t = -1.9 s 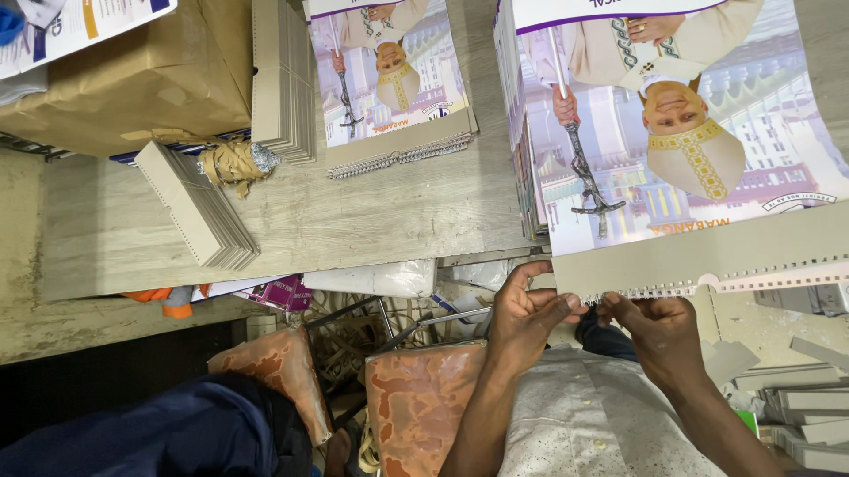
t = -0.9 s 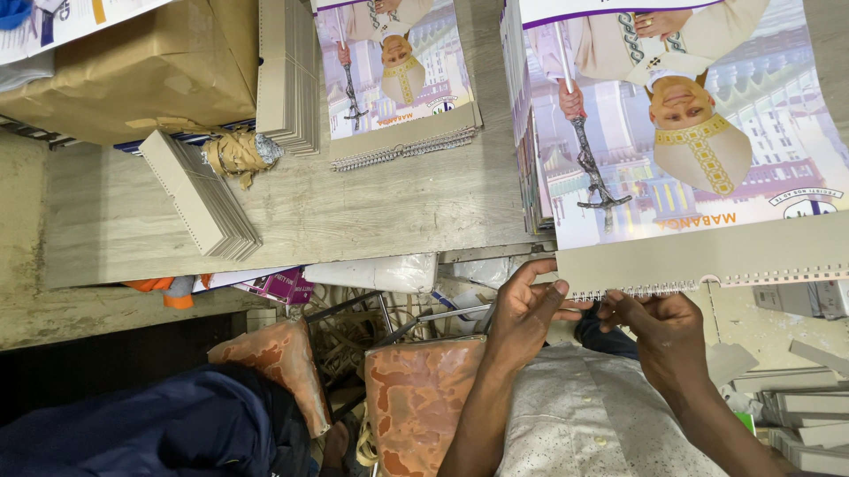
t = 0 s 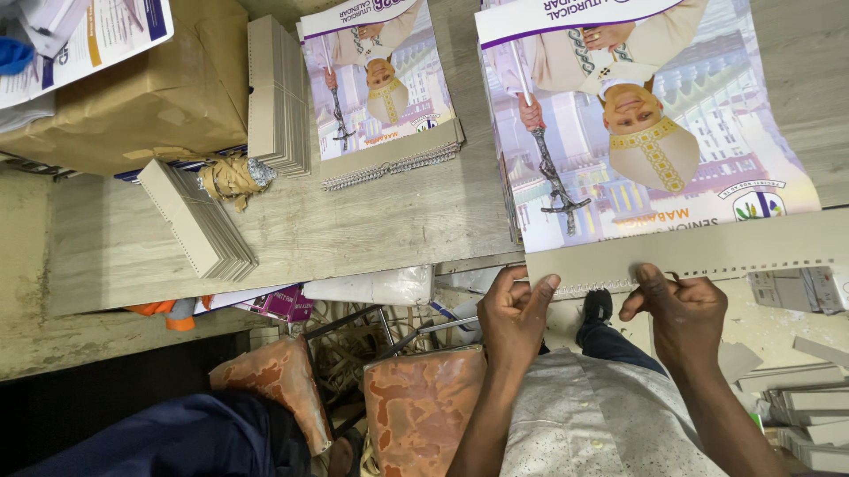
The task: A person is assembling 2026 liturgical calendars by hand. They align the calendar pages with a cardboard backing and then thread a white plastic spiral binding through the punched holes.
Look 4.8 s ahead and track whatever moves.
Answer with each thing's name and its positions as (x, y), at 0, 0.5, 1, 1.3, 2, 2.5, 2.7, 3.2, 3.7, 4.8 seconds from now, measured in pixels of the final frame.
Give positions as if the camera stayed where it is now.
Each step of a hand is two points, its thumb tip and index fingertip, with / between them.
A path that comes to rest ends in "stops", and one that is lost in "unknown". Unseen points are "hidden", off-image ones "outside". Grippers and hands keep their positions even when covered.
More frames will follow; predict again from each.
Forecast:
2026 calendar with cardboard strip: (643, 133) (626, 127) (598, 140) (595, 146) (601, 124) (608, 112) (605, 114) (610, 115) (608, 119) (627, 109)
white spiral binding: (604, 288) (578, 285) (547, 296) (546, 296) (544, 280) (547, 273) (544, 275) (544, 273) (539, 274) (550, 273)
white spiral binding: hidden hidden outside (787, 2) (750, 68) (747, 81) (753, 77) hidden hidden (748, 312)
left hand: (555, 288)/(540, 288) (572, 288)/(593, 305) (545, 292)/(556, 303) (546, 291)/(546, 308) (542, 274)/(545, 294) (547, 266)/(560, 288) (545, 267)/(557, 287) (544, 269)/(553, 290) (542, 272)/(551, 291) (620, 265)/(640, 288)
right hand: (643, 275)/(637, 303) (795, 397)/(760, 411) outside/(760, 6) outside (790, 64)/(779, 52) (787, 72)/(781, 72) (782, 64)/(780, 59) (741, 78)/(731, 62) (752, 79)/(742, 79) (719, 323)/(714, 329)

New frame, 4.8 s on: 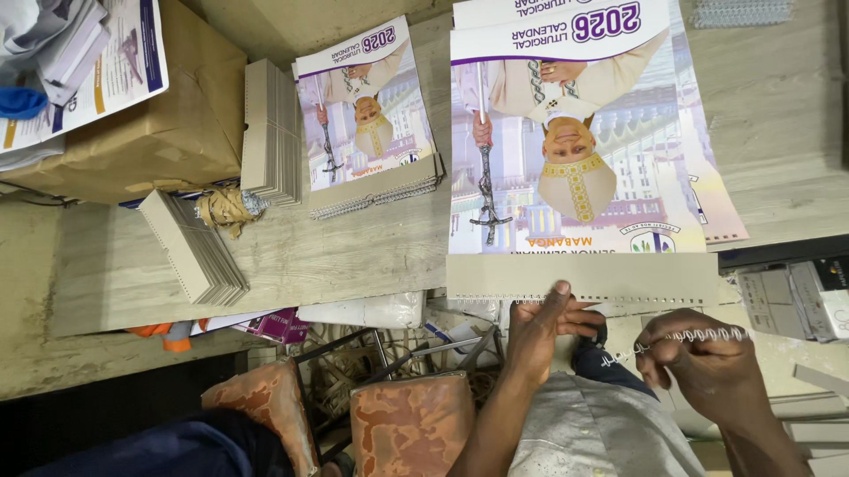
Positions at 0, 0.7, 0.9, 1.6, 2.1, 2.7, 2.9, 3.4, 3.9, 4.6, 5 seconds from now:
2026 calendar with cardboard strip: (573, 148) (577, 148) (576, 146) (576, 145) (570, 149) (570, 150) (572, 148) (571, 147) (576, 144) (355, 76) (360, 117)
white spiral binding: (507, 299) (511, 296) (511, 295) (511, 296) (506, 292) (510, 292) (518, 295) (515, 291) (525, 295) (323, 243) (335, 207)
white spiral binding: (683, 341) (658, 317) (654, 317) (640, 294) (634, 292) (645, 285) (650, 285) (648, 285) (662, 280) (425, 228) (403, 191)
left hand: (568, 293)/(592, 315) (570, 295)/(593, 312) (570, 293)/(593, 312) (594, 306)/(592, 310) (587, 305)/(577, 316) (605, 301)/(596, 311) (610, 292)/(607, 303) (612, 285)/(609, 293) (602, 291)/(611, 304) (281, 225)/(274, 212) (315, 190)/(302, 198)
right hand: (656, 350)/(655, 356) (619, 336)/(607, 332) (621, 335)/(601, 328) (632, 313)/(649, 294) (616, 314)/(623, 322) (640, 299)/(633, 315) (685, 293)/(685, 304) (688, 288)/(677, 288) (672, 288)/(681, 332) (423, 224)/(406, 263) (393, 179)/(400, 186)

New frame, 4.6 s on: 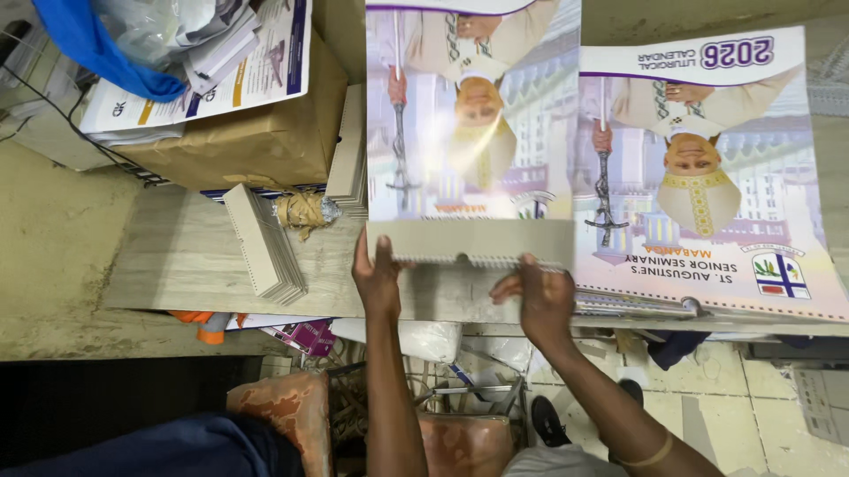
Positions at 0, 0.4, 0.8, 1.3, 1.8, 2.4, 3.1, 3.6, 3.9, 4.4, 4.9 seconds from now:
2026 calendar with cardboard strip: (472, 113) (449, 150) (466, 139) (463, 153) (457, 147) (450, 157) stops
white spiral binding: (424, 262) (417, 229) hidden hidden hidden (462, 218) (437, 241) (419, 250) (418, 251) (442, 245) (441, 249)
white spiral binding: (511, 264) (477, 225) (517, 208) (514, 220) (523, 216) (528, 221) (507, 226) stops
left hand: (389, 239)/(373, 225) (402, 211)/(383, 216) (470, 236)/(446, 200) (441, 264)/(438, 264) (424, 235)/(438, 250) (422, 240)/(429, 251) (410, 246)/(418, 254) (410, 246)/(418, 255) (410, 244)/(419, 254) (420, 249)/(422, 250) (418, 257)/(420, 255)
right hand: (531, 260)/(506, 295) (481, 212)/(486, 219) (504, 336)/(493, 331) (509, 331)/(500, 322) (479, 203)/(483, 205) (463, 213)/(463, 213) (434, 252)/(426, 259) (430, 254)/(423, 250) (431, 257)/(420, 258) (434, 271)/(438, 281) (458, 248)/(459, 253)

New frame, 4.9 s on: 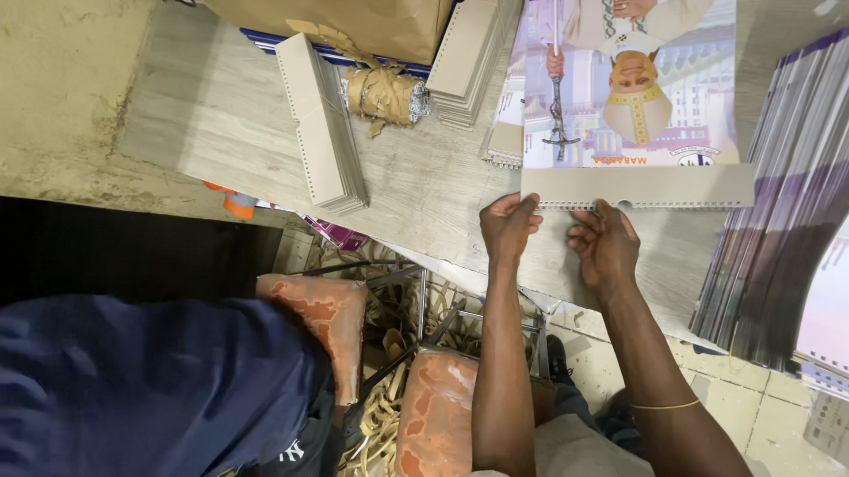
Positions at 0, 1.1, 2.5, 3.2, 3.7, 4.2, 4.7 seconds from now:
2026 calendar with cardboard strip: (633, 77) (659, 93) stops
white spiral binding: (687, 204) (721, 227) stops
thick stack of 2026 calendars: (783, 219) outside outside outside outside outside outside
2026 liturgical calendar pages: (830, 291) outside outside outside outside outside outside
left hand: (539, 208)/(538, 204) (832, 288)/(810, 249) outside outside outside/(808, 270) outside outside
right hand: (597, 211)/(597, 218) outside outside outside outside outside outside

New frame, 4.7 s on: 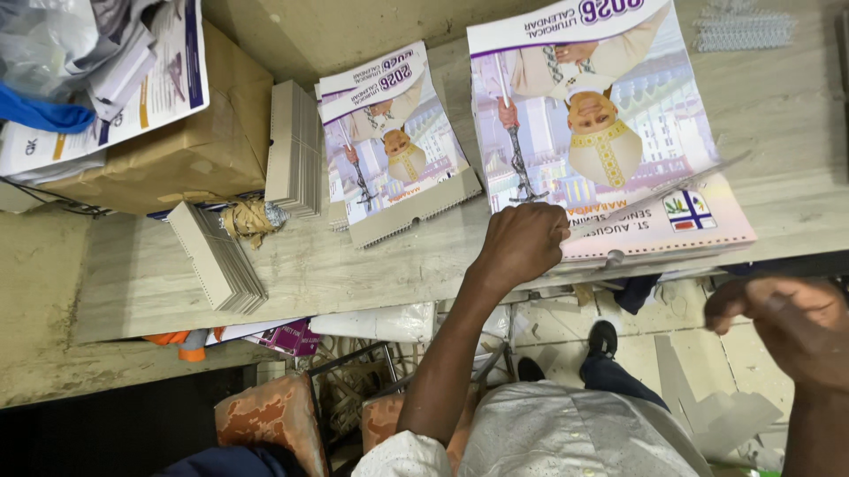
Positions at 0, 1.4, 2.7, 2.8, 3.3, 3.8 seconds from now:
2026 liturgical calendar pages: (593, 113) hidden (588, 188) (595, 183) stops
punched grey cardboard strip: hidden outside (681, 245) (675, 250) (620, 300) (626, 304)
right hand: (762, 298)/(733, 322) outside (818, 281)/(775, 259) unknown

